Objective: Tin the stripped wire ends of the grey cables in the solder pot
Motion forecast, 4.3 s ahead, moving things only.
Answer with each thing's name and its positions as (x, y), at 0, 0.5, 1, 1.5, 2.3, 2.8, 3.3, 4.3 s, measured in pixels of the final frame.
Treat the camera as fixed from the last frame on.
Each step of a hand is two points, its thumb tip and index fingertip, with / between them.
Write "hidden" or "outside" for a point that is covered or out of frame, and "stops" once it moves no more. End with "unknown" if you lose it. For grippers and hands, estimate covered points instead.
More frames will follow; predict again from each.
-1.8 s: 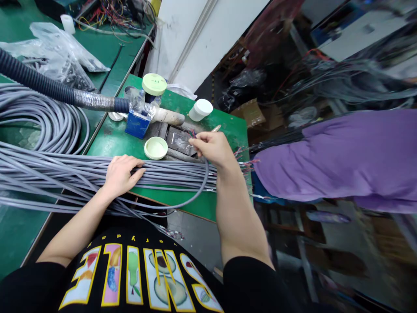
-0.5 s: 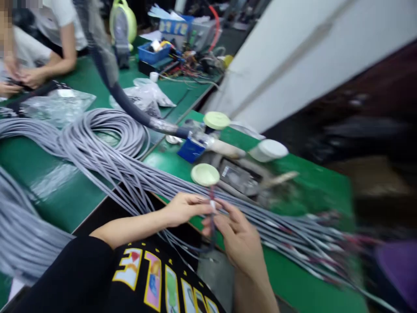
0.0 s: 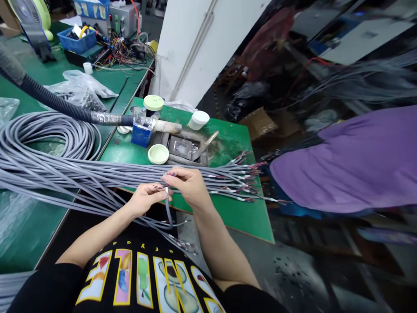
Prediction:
grey cable with stripped wire ends: (169, 213) (170, 211) (169, 211) (166, 207) (170, 207) (202, 185) (191, 180) (204, 167)
left hand: (172, 193)/(173, 195) (170, 193)/(166, 195) (170, 196)/(165, 198) (164, 189)/(161, 189) (164, 177)/(165, 179) (165, 195)/(168, 188) (152, 186)/(153, 178) (151, 183)/(152, 177)
right hand: (163, 177)/(166, 183) (165, 179)/(168, 185) (177, 172)/(174, 177) (169, 178)/(165, 185) (170, 190)/(161, 186) (178, 153)/(172, 148) (163, 150)/(159, 148) (197, 134)/(194, 135)

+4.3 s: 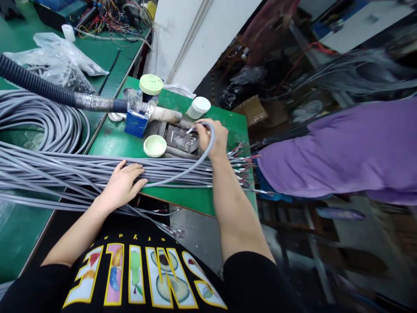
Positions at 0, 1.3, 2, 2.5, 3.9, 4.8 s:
grey cable with stripped wire ends: (201, 160) (185, 216) (178, 208) (177, 209) (181, 214) (205, 177)
left hand: (146, 180)/(146, 173) (176, 187)/(177, 194) (168, 190)/(166, 187) (168, 182)/(159, 187) (175, 181)/(167, 181) (158, 174)/(160, 171)
right hand: (196, 124)/(192, 125) (183, 203)/(177, 197) (174, 205)/(171, 205) (173, 206)/(170, 207) (172, 178)/(173, 183) (191, 141)/(193, 144)

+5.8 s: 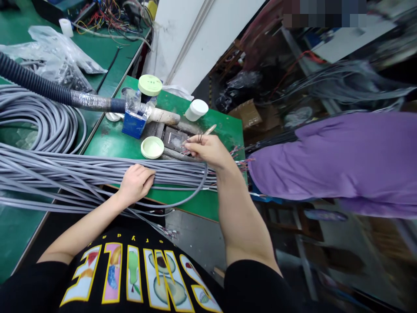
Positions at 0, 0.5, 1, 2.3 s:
grey cable with stripped wire ends: (201, 186) (199, 203) (194, 212) (184, 212)
left hand: (153, 175)/(156, 174) (155, 175)/(156, 174) (162, 179)/(162, 177) (159, 178)/(159, 178)
right hand: (184, 146)/(185, 146) (185, 168)/(179, 161) (180, 176)/(180, 176) (170, 174)/(171, 178)

